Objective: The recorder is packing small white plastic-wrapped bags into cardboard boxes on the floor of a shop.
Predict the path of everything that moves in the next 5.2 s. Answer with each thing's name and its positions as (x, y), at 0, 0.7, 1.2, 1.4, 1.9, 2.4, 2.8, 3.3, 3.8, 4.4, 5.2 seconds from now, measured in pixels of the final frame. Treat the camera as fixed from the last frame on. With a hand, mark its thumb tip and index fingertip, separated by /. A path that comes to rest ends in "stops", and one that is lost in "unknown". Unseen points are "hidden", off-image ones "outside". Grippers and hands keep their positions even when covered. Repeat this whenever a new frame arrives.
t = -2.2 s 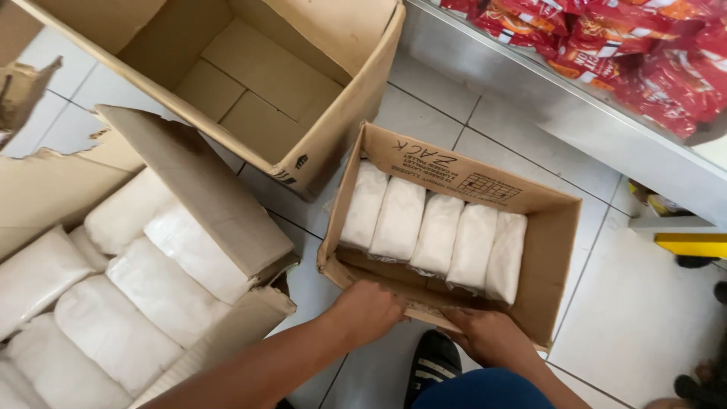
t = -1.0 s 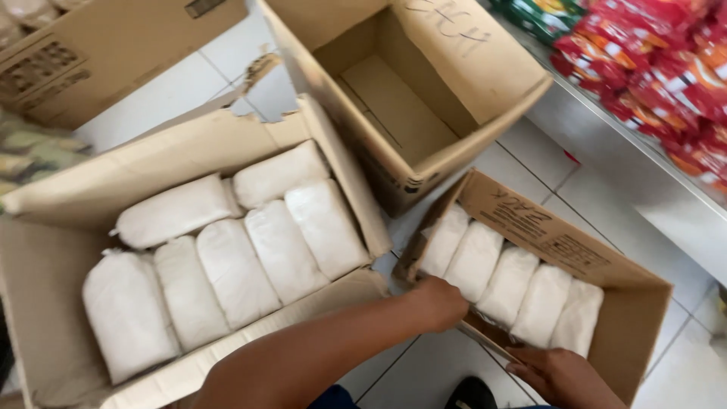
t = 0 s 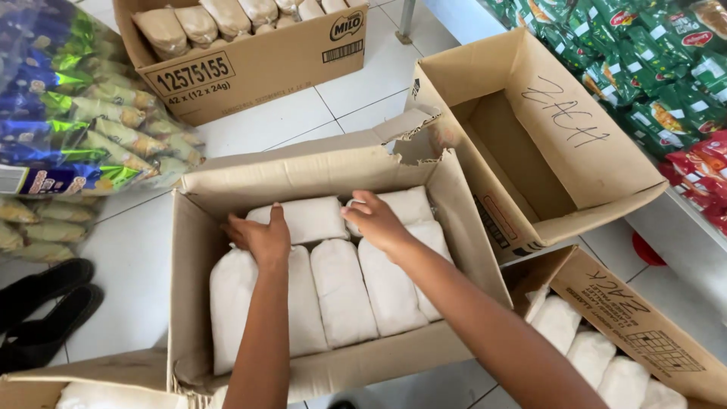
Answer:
white plastic-wrapped bag: (301, 220) (301, 222) (333, 233) (472, 276) (591, 371) (518, 386) (500, 383) (497, 381) (504, 384) hidden hidden
white plastic-wrapped bag: (431, 252) (431, 252) (431, 252) (431, 252) (431, 252) (431, 252) (431, 252) (431, 252) (431, 252) (431, 252) (420, 238)
left hand: (275, 207)/(229, 216) (271, 211)/(237, 208) (297, 212)/(273, 179) (433, 249)/(415, 182) (582, 359)/(615, 338) (503, 365)/(502, 365) (477, 374)/(473, 369) (470, 374)/(465, 366) (478, 376)/(475, 367) (616, 298)/(565, 285) (423, 229)/(416, 198)
right hand: (346, 211)/(352, 198) (329, 213)/(357, 202) (395, 250)/(393, 222) (553, 326)/(519, 252) (604, 400)/(601, 359) outside/(547, 381) (540, 408)/(527, 388) outside/(523, 382) (543, 404)/(531, 381) (585, 357)/(577, 339) (416, 255)/(444, 217)

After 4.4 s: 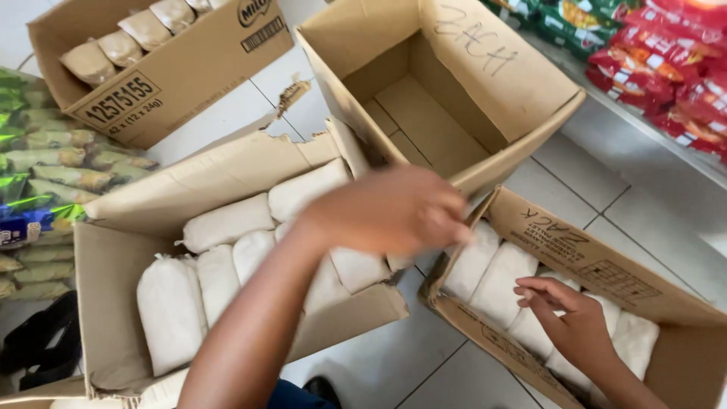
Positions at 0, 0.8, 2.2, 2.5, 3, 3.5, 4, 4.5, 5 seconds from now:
white plastic-wrapped bag: (358, 267) (365, 215) (499, 291) (578, 338) (549, 358) (537, 367) (533, 356) (527, 352) hidden
left hand: (466, 238)/(431, 235) (359, 205)/(357, 176) (476, 291)/(515, 244) (559, 328)/(593, 310) (553, 370)/(538, 327) (555, 402)/(517, 344) (561, 378)/(513, 347) (556, 376)/(516, 364) (545, 306)/(538, 305)
right hand: (526, 300)/(519, 283) (355, 231)/(380, 189) (504, 320)/(512, 260) (578, 362)/(578, 312) (590, 386)/(569, 347) (579, 394)/(561, 358) (575, 386)/(565, 377) (565, 383)/(550, 376) (567, 316)/(557, 299)

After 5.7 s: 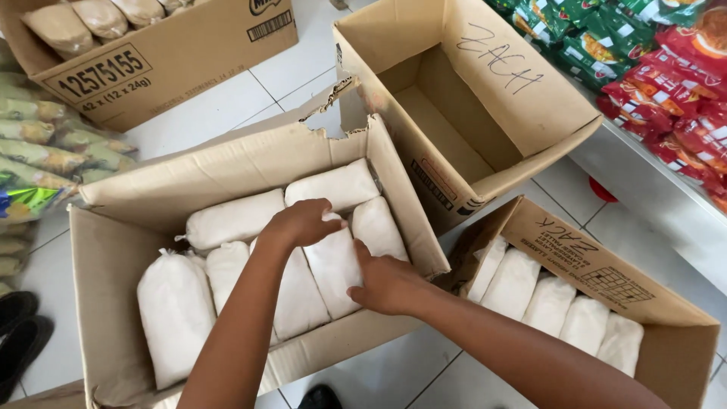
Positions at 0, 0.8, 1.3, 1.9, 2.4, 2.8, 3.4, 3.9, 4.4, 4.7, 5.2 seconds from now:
white plastic-wrapped bag: (335, 267) (346, 246) (568, 319) (532, 339) (492, 340) (491, 339) (496, 351) (498, 352) (508, 334) stops
left hand: (343, 226)/(327, 209) (351, 244)/(350, 210) (617, 344)/(651, 289) (499, 325)/(519, 321) (464, 334)/(458, 333) (456, 340)/(455, 333) (453, 343)/(451, 340) (463, 340)/(468, 333) (515, 351)/(508, 345) (464, 226)/(446, 232) (313, 242)/(297, 215)
right hand: (354, 296)/(362, 241) (355, 287)/(364, 248) (542, 347)/(539, 284) (535, 362)/(532, 322) (516, 367)/(510, 333) (511, 359)/(504, 332) (524, 372)/(518, 354) (523, 360)/(518, 348) (540, 341)/(529, 325) (531, 309)/(517, 293) (330, 307)/(334, 258)

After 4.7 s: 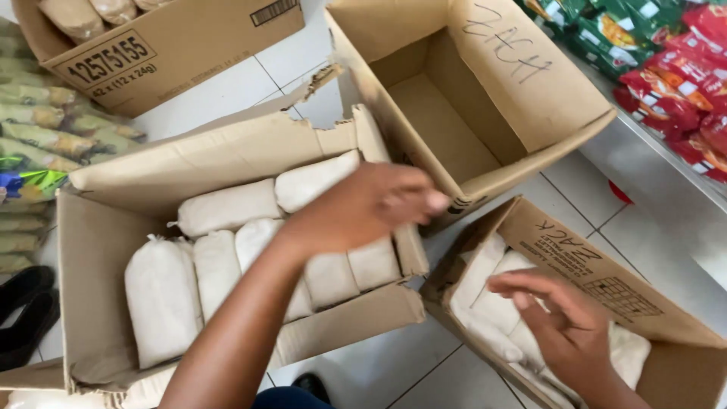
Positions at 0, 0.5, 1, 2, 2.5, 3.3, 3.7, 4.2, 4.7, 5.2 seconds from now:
white plastic-wrapped bag: (259, 244) (294, 273) (295, 267) (605, 339) (588, 396) (572, 388) (564, 386) (581, 369) hidden hidden
left hand: (438, 209)/(424, 216) (306, 227)/(293, 201) (301, 249)/(298, 215) (596, 346)/(597, 314) (542, 374)/(551, 374) (524, 366)/(517, 368) (522, 361)/(517, 365) (608, 303)/(631, 289) (296, 191)/(291, 181) (304, 189)/(284, 170)
right hand: (511, 298)/(498, 281) (317, 290)/(325, 243) (313, 302)/(325, 264) (605, 376)/(600, 324) outside/(609, 397) outside/(604, 407) outside (606, 373)/(602, 345) (394, 246)/(379, 217) (310, 213)/(311, 194)

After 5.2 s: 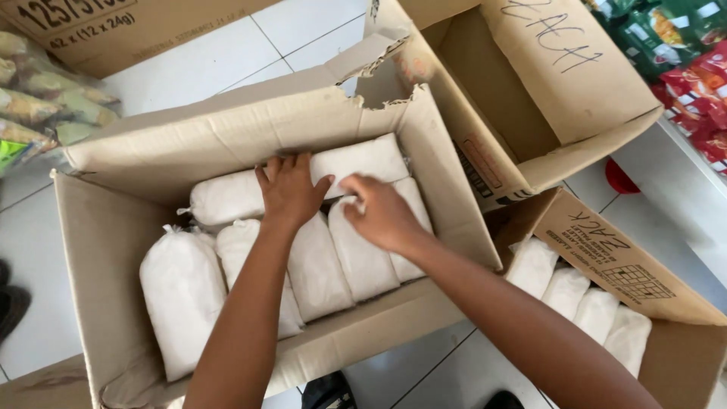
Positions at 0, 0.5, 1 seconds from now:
white plastic-wrapped bag: (241, 252) (283, 282) (295, 262)
left hand: (328, 179)/(306, 155) (293, 238)/(263, 229) (326, 263)/(296, 228)
right hand: (343, 212)/(344, 189) (290, 303)/(304, 257) (305, 307)/(318, 271)

